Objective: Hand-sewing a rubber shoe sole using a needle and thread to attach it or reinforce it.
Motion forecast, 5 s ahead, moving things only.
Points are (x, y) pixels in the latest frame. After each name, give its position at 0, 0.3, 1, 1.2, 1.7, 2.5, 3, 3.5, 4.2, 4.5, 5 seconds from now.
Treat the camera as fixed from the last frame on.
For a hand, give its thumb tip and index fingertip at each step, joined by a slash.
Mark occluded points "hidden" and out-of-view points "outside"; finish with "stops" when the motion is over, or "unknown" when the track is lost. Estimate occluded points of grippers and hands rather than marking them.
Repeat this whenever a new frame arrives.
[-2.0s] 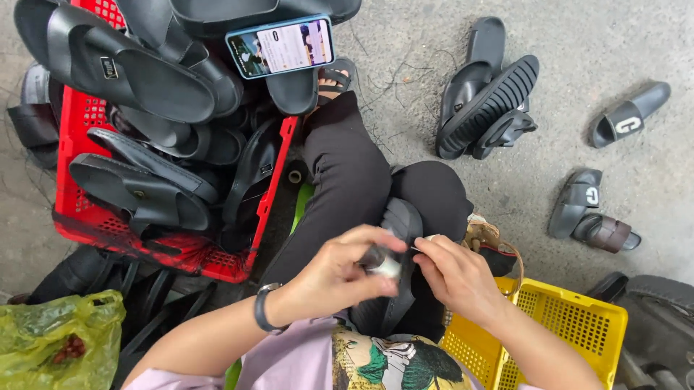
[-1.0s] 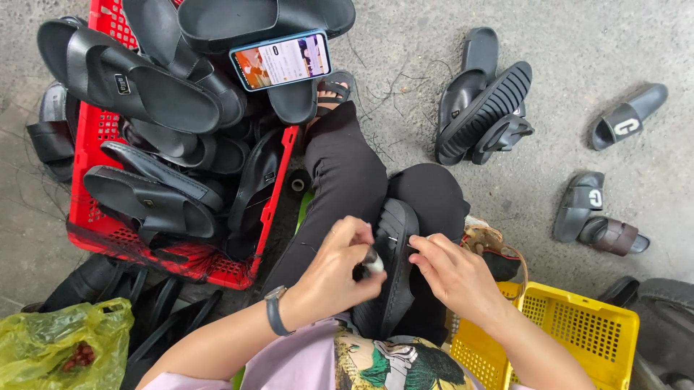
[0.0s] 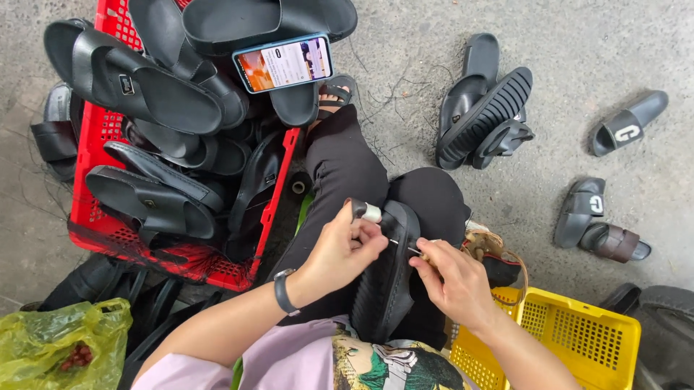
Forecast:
wooden-handled sewing awl: (424, 256) (444, 264) (470, 267) (447, 284) (464, 277) (447, 243) (419, 236) (419, 242) (478, 258) (448, 275) (431, 258)
thin black sewing thread: (388, 239) (405, 242) (448, 249) (417, 269) (422, 239) (354, 219) hidden hidden (322, 223) (327, 233) (333, 238)
left hand: (384, 242)/(377, 227) (402, 254)/(390, 246) (398, 282)/(361, 258) (393, 255)/(383, 268) (402, 180)/(414, 199) (303, 184)/(276, 184) (397, 248)/(375, 230) (378, 245)/(380, 233) (406, 250)/(398, 250) (392, 262)/(372, 276) (400, 269)/(372, 272)
right hand: (414, 260)/(418, 242) (449, 268)/(423, 243) (475, 268)/(478, 233) (431, 273)/(420, 264) (436, 265)/(431, 261) (443, 250)/(413, 233) (420, 245)/(406, 226) (419, 247)/(412, 231) (483, 274)/(452, 254) (465, 265)/(452, 266) (438, 264)/(435, 259)

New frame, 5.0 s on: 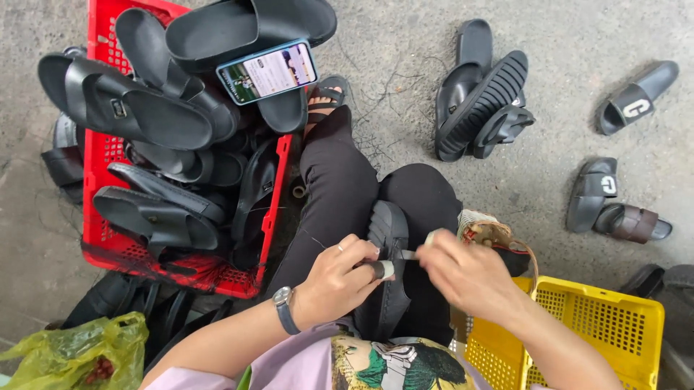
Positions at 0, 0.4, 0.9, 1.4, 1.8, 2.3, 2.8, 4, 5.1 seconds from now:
wooden-handled sewing awl: (423, 257) (423, 264) (422, 251) (437, 252) (426, 253) (404, 244) (407, 250) (415, 250) (450, 336)
thin black sewing thread: (321, 244) (324, 237) (327, 230) (329, 224) (301, 225) (303, 227) (368, 244) (310, 253) (408, 301)
left hand: (390, 270)/(362, 275) (387, 273)/(354, 244) (379, 122)/(377, 165) (284, 180)/(267, 182) (385, 266)/(365, 242) (384, 265)/(368, 226) (370, 251)/(367, 240) (380, 276)/(357, 273) (370, 261)/(362, 249)
right hand: (430, 262)/(426, 258) (418, 271)/(412, 235) (403, 231)/(395, 216) (430, 257)/(404, 240) (428, 259)/(399, 243) (411, 251)/(398, 241) (407, 256)/(404, 242) (416, 249)/(414, 248) (425, 332)/(417, 336)

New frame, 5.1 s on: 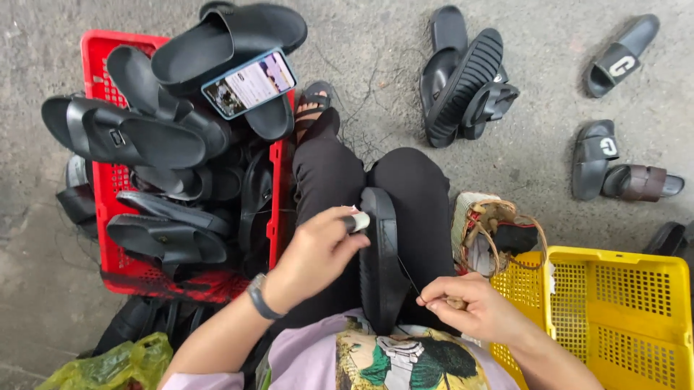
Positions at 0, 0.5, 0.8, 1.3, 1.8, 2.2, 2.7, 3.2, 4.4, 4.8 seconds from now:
black rubber slide sandal with ribbed sole: (383, 260) (385, 262) (385, 262) (385, 262) (385, 262) (385, 262) (384, 268) (386, 261) (393, 283) (384, 265)
wooden-handled sewing awl: (452, 302) (498, 236) (480, 267) (507, 261) (435, 241) (435, 238) (399, 246) (498, 221) (450, 288) (434, 305)
small red-handled thread snips: hidden hidden (455, 264) (470, 256) (402, 224) (407, 226) (399, 223) (484, 233) hidden (469, 295)
thin black sewing thread: (408, 275) (362, 223) (423, 230) (405, 198) (391, 223) (384, 228) hidden hidden hidden hidden
left hand: (363, 239)/(355, 229) (336, 230)/(321, 215) (395, 245)/(380, 226) (395, 217)/(390, 212) (387, 217)/(385, 200) (379, 212)/(384, 201) (369, 250)/(349, 251) (296, 224)/(296, 219) outside/(400, 383) (374, 343)/(351, 305)
right hand: (427, 302)/(420, 307) (480, 238)/(470, 231) (461, 278)/(466, 260) (488, 269)/(482, 247) (400, 233)/(405, 211) (401, 234)/(405, 217) (404, 234)/(399, 223) (487, 244)/(488, 228) (437, 255)/(419, 224) (417, 306)/(420, 285)

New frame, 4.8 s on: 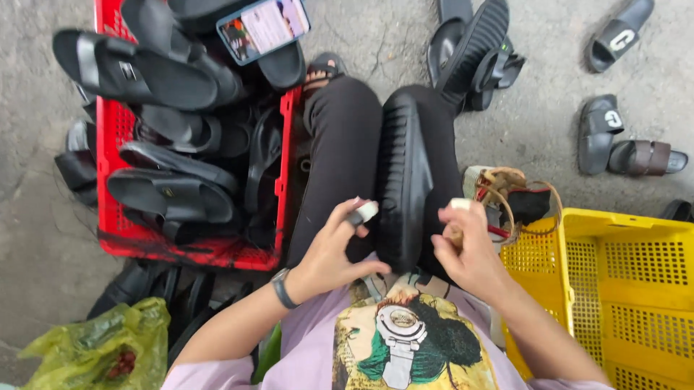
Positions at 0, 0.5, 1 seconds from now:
wooden-handled sewing awl: (454, 235) (440, 262) (415, 257)
left hand: (394, 270)/(368, 232) (413, 271)/(394, 219) (408, 272)/(393, 217)
right hand: (436, 238)/(439, 214) (442, 271)/(421, 253) (422, 267)/(405, 249)

